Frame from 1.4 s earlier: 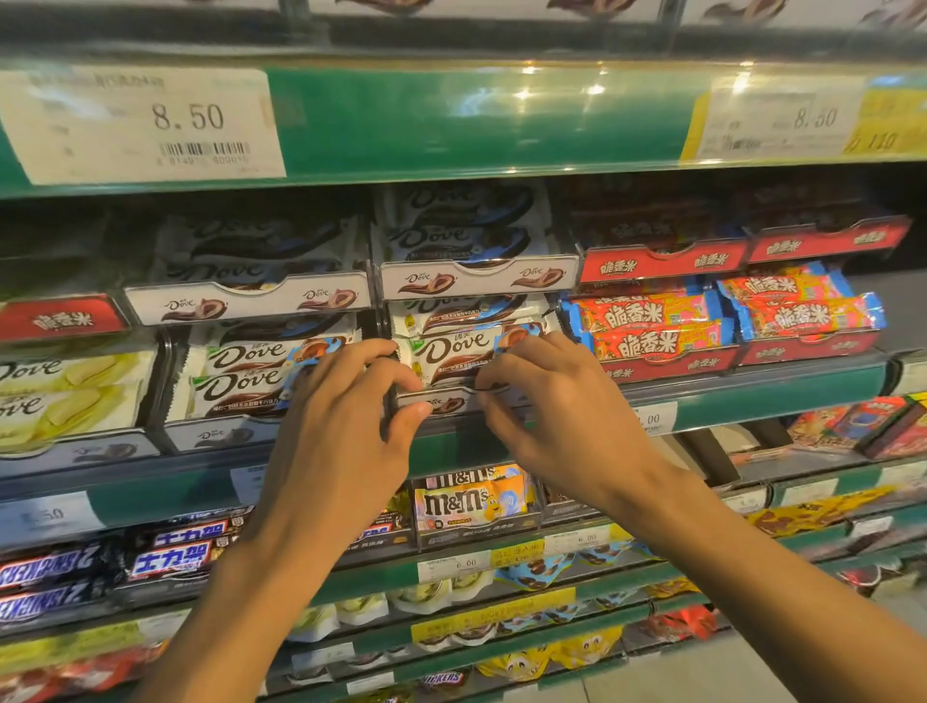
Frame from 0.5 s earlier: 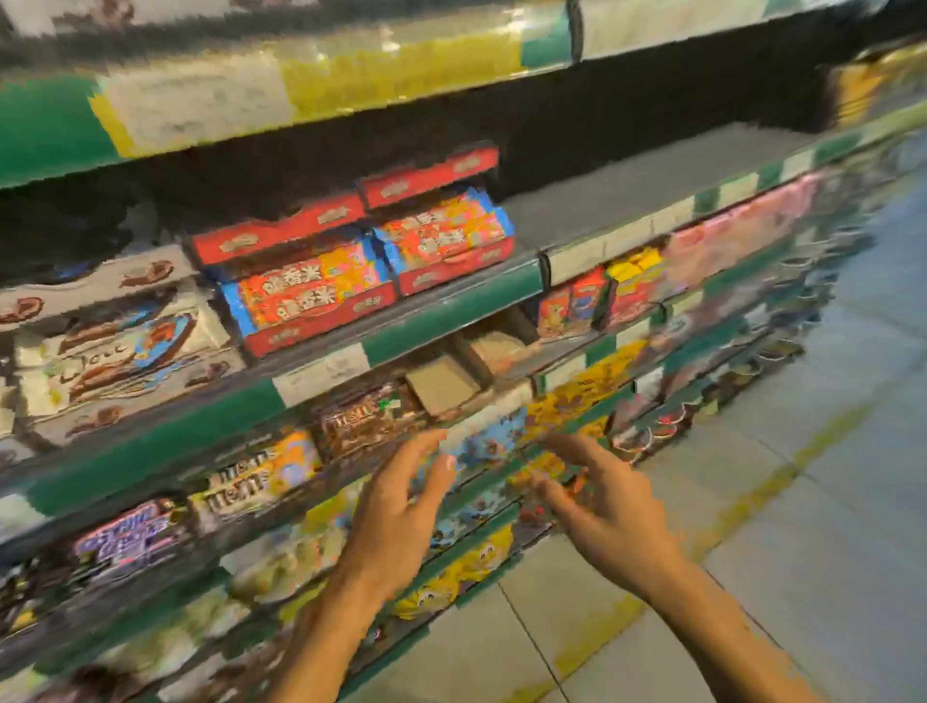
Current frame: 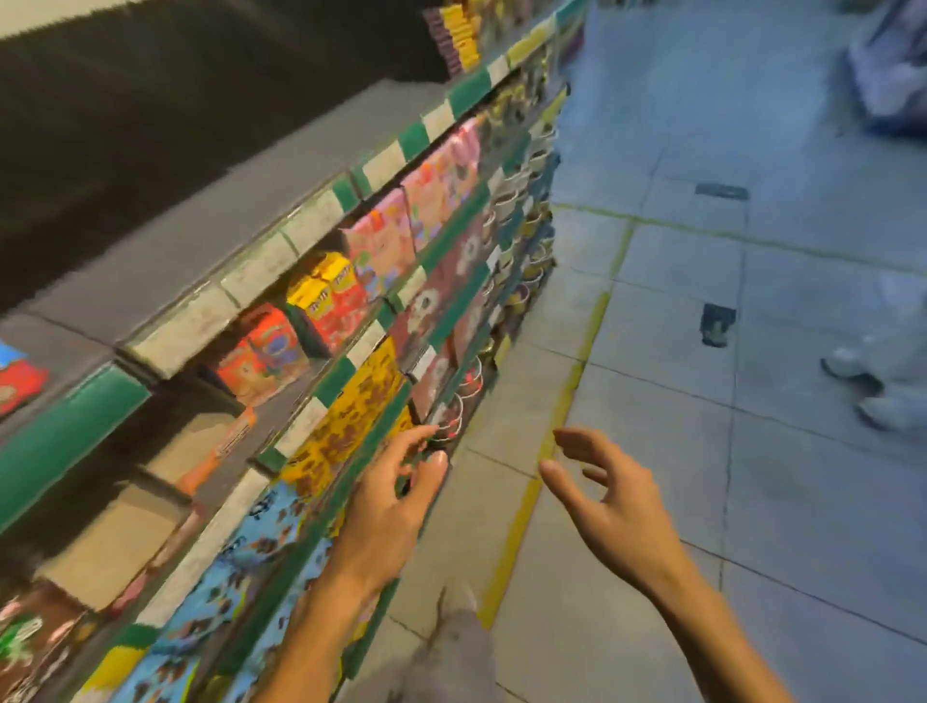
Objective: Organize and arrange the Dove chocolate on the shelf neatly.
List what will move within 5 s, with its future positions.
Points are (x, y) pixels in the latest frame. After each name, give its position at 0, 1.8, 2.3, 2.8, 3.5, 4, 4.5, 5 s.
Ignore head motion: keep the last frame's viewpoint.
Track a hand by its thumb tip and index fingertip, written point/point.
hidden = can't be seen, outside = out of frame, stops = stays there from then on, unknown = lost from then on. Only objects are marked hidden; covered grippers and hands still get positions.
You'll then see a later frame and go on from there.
brown and yellow chocolate bar: (446, 13) (446, 13) (418, 31) (387, 51) (388, 64) (446, 148) (519, 309) (342, 468)
brown and yellow chocolate bar: hidden hidden hidden (436, 19) outside (464, 38) (491, 201) (365, 334)
left hand: (445, 449)/(447, 427) outside unknown
right hand: (543, 462)/(548, 434) (490, 27)/(482, 19) (486, 13)/(477, 3) (450, 31)/(423, 24) (447, 1)/outside (486, 51)/(446, 58) (488, 210)/(467, 220) (357, 333)/(340, 330)

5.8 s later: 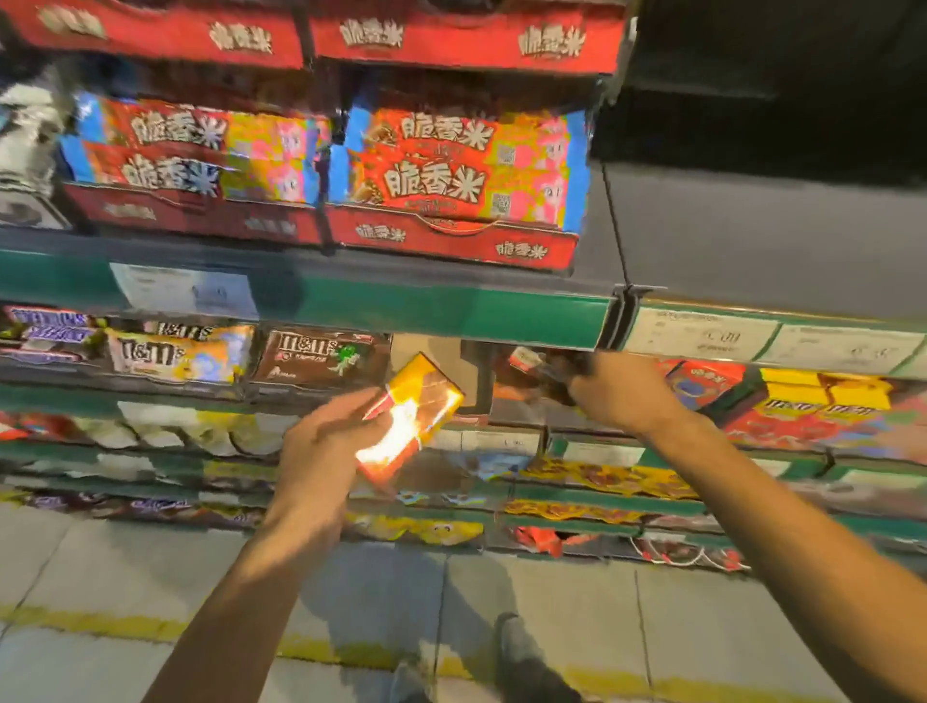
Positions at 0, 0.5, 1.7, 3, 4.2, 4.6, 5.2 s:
brown and yellow chocolate bar: (407, 417) (382, 402) (457, 391) (539, 389) (539, 402) stops
brown and yellow chocolate bar: (539, 367) (549, 366) (531, 341) (531, 341) (527, 328) (524, 323) (534, 351)
left hand: (390, 419)/(387, 388) (363, 405)/(368, 373) (442, 386)/(442, 355) (491, 415)/(498, 417) stops
right hand: (561, 367)/(565, 361) (582, 358)/(568, 355) (533, 400)/(532, 371) (559, 386)/(580, 375) (525, 348)/(533, 325) (530, 337)/(533, 317) (537, 343)/(524, 326)

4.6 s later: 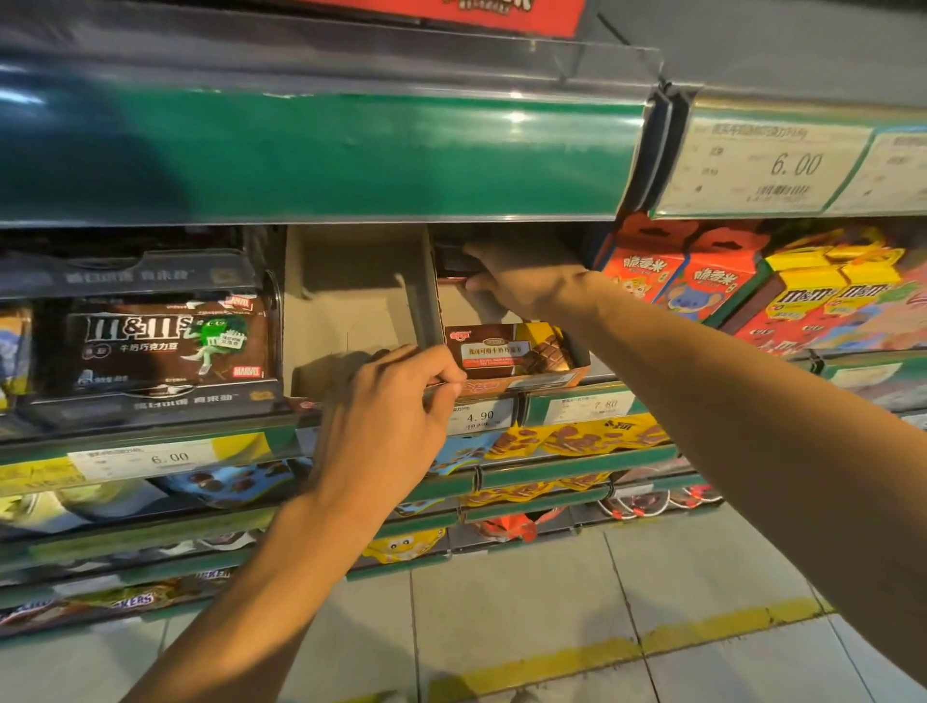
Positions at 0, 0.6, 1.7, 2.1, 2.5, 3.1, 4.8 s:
brown and yellow chocolate bar: (463, 261) (481, 298) (490, 309) stops
left hand: (457, 381)/(457, 380) (454, 381)/(455, 381) (738, 496)/(694, 447) outside outside outside outside
right hand: (475, 278)/(472, 254) (483, 286)/(462, 271) (852, 545)/(799, 485) outside outside outside outside

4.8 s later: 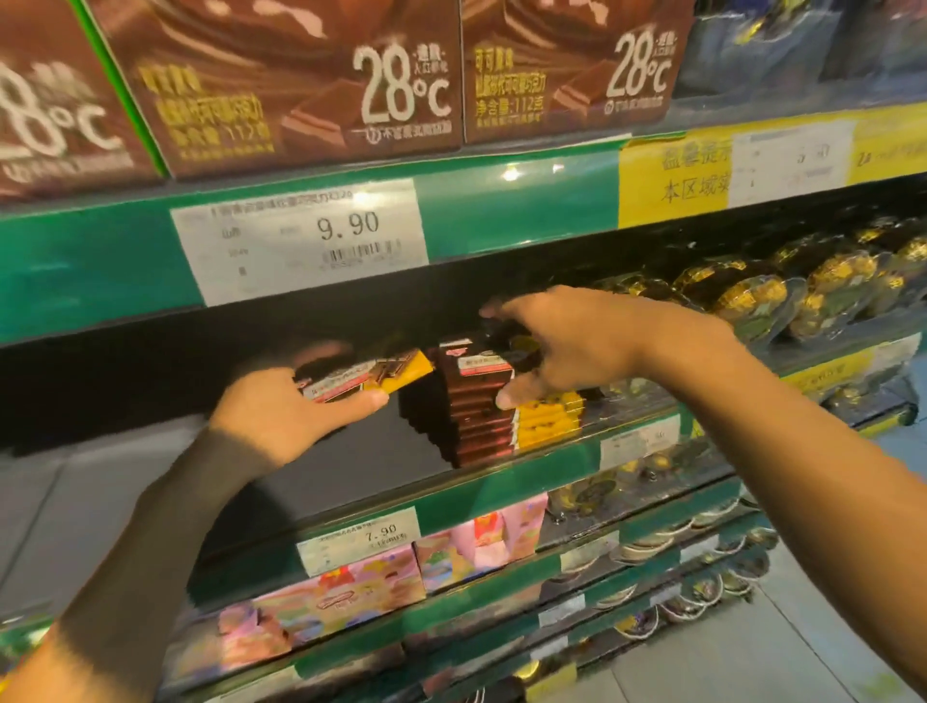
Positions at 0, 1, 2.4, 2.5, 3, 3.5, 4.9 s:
brown and yellow chocolate bar: (365, 377) (270, 424) hidden hidden outside outside outside
brown and yellow chocolate bar: (492, 362) (440, 370) hidden outside outside outside hidden
left hand: (382, 399)/(353, 362) (261, 418)/(239, 372) unknown
right hand: (498, 405)/(477, 307) (435, 354)/(432, 342) unknown

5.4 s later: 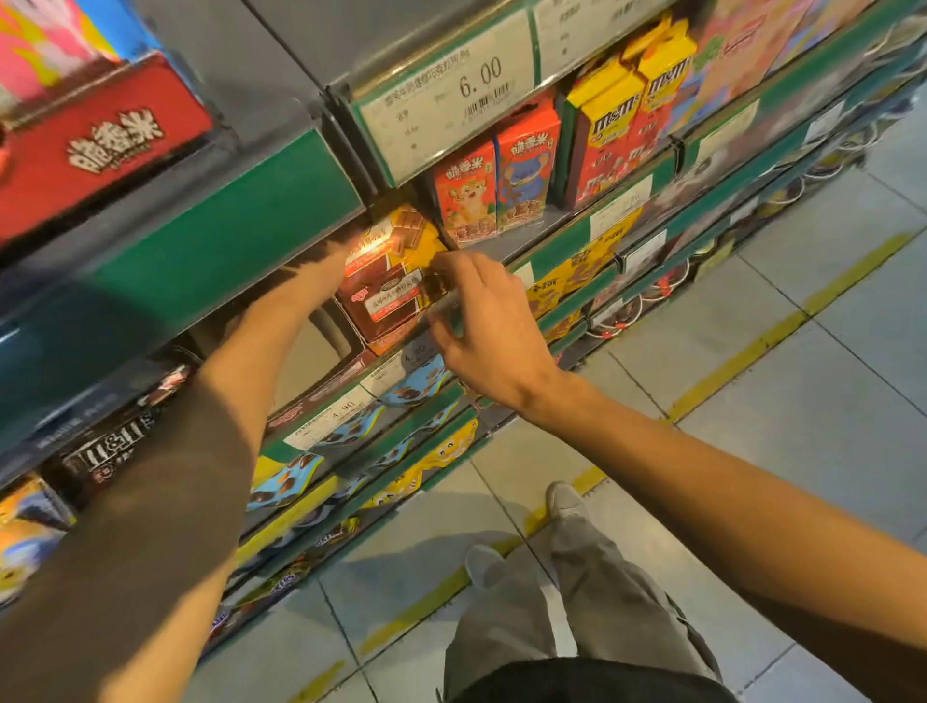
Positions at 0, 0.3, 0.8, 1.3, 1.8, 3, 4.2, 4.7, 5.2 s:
right hand: (435, 315)/(438, 265) (430, 332)/(425, 284) (425, 342)/(423, 279) (577, 291)/(575, 268) outside outside outside outside outside

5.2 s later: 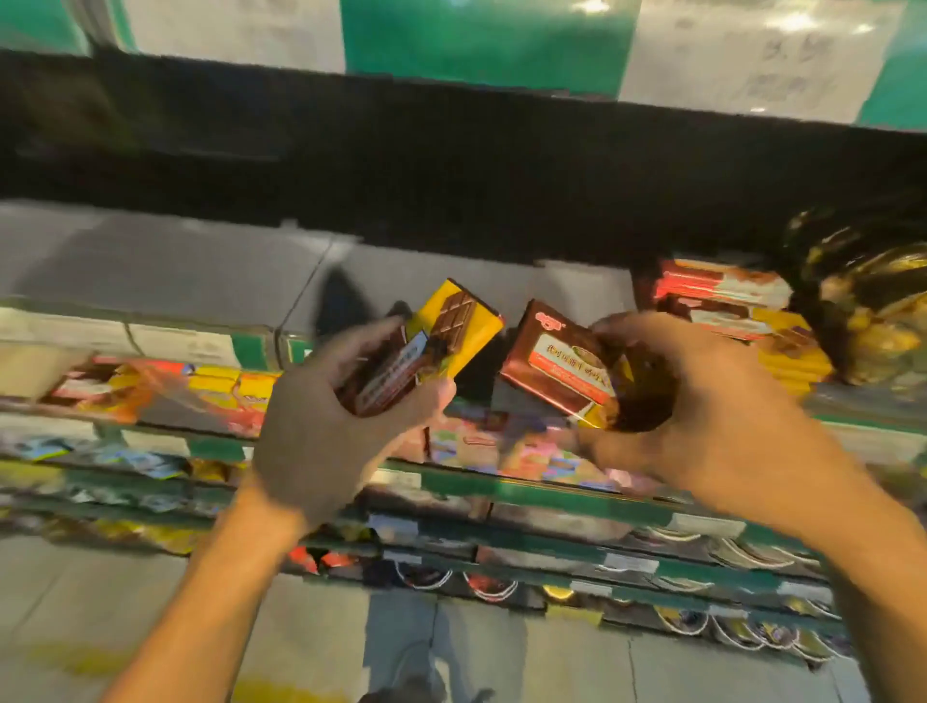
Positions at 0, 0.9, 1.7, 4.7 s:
brown and yellow chocolate bar: (423, 352) outside outside outside
brown and yellow chocolate bar: (575, 371) outside outside hidden
left hand: (461, 386)/(421, 322) outside outside outside
right hand: (560, 458)/(570, 338) outside outside outside/(27, 347)

